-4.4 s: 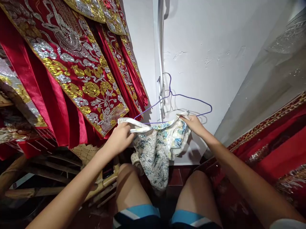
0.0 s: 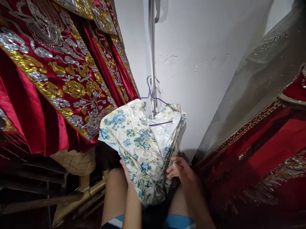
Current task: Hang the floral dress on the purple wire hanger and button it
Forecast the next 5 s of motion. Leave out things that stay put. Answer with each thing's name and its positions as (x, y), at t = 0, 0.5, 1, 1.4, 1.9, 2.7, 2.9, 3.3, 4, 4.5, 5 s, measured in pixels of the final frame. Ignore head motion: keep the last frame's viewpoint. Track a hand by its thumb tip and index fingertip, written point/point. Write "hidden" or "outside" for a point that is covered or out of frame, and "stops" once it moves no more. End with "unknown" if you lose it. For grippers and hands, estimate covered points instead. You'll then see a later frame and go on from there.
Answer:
floral dress: (144, 148) (146, 143) (144, 142) (146, 145) (157, 139) (146, 141) (146, 135) (152, 141) (162, 141) (160, 161) (161, 174)
right hand: (173, 164)/(170, 161) (160, 156)/(160, 160) (164, 156)/(161, 165) (171, 156)/(172, 168) (160, 161)/(158, 168) (157, 105)/(156, 108) (157, 108)/(156, 113) (159, 122)/(161, 128) (171, 155)/(170, 162) (166, 167)/(167, 172) (165, 151)/(160, 151)

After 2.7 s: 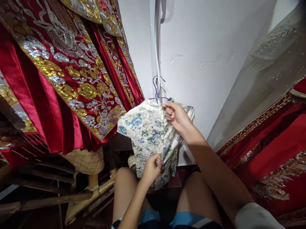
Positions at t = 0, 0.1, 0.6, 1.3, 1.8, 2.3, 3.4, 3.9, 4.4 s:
floral dress: (154, 139) (154, 133) (160, 139) (169, 139) (169, 159) (170, 170) (161, 145) (157, 146) (168, 139)
purple wire hanger: (157, 99) (157, 99) (157, 99) (157, 99) (157, 99) (157, 99) (157, 99) (161, 108) (160, 101)
left hand: (163, 161)/(162, 163) (161, 146)/(162, 143) (159, 107)/(160, 109) (139, 143)/(140, 145) (154, 149)/(156, 152) (166, 160)/(166, 151) (137, 132)/(130, 135) (132, 125)/(130, 125) (133, 110)/(136, 109)
right hand: (165, 103)/(164, 107) (166, 106)/(164, 111) (167, 120)/(169, 126) (180, 152)/(178, 159) (174, 164)/(175, 169) (173, 148)/(168, 149) (176, 118)/(182, 122) (175, 119)/(181, 124) (191, 109)/(190, 111)

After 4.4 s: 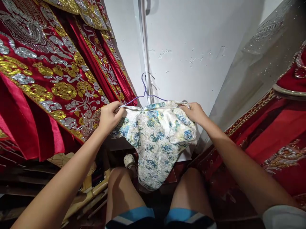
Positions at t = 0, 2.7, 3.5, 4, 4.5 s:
floral dress: (158, 139) (147, 140) (154, 127) (154, 139) (154, 143)
purple wire hanger: (148, 99) (142, 106) stops
left hand: (119, 109)/(123, 109) (137, 166)/(136, 155) (142, 134)/(146, 133) (165, 172)/(164, 175) (166, 187)/(169, 183)
right hand: (181, 107)/(180, 109) (184, 103)/(180, 105) (180, 110)/(178, 111) (196, 113)/(196, 114) (159, 148)/(165, 154)

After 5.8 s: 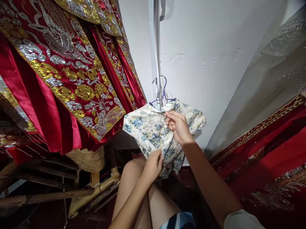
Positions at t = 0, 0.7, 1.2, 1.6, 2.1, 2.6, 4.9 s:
floral dress: (162, 137) (160, 134) (171, 139) (170, 161) (172, 171) (158, 151) (147, 176)
purple wire hanger: (163, 101) (163, 101) (163, 101) (163, 101) (163, 101) (163, 101) (142, 140)
left hand: (162, 157)/(164, 159) (124, 107)/(128, 108) (141, 140)/(142, 141) (157, 142)/(158, 147) (172, 152)/(176, 147) (133, 147)/(134, 148) unknown
right hand: (165, 111)/(165, 115) (166, 131)/(169, 137) (170, 150)/(173, 158) (169, 159)/(176, 168) (171, 163)/(176, 163) (165, 119)/(166, 123) outside/(152, 194)

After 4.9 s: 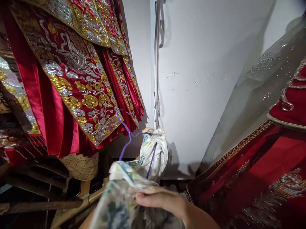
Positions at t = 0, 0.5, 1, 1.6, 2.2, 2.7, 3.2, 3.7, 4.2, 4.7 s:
floral dress: (139, 181) (151, 158) (149, 153) (147, 151) (160, 147) (156, 149) (155, 148) (155, 149) (152, 146) (152, 148)
right hand: outside/(141, 199) (164, 193)/(152, 188) (164, 168)/(165, 168) (161, 161)/(162, 168) (155, 172)/(156, 178) (157, 172)/(156, 174) (158, 165)/(158, 170) (157, 153)/(158, 156) (155, 139)/(155, 140) (156, 126)/(157, 128)

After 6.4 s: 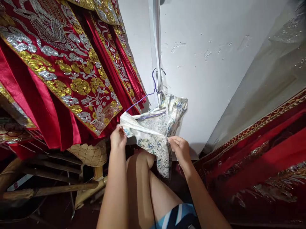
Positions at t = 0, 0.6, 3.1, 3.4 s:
floral dress: (159, 130) (170, 145) (172, 138) (169, 138)
purple wire hanger: (153, 101) (153, 101) (157, 98) (159, 98)
left hand: (125, 123)/(124, 130) (148, 144)/(149, 145) (135, 102)/(140, 102) (126, 115)/(128, 115)
right hand: (169, 139)/(168, 141) (176, 151)/(181, 158) unknown

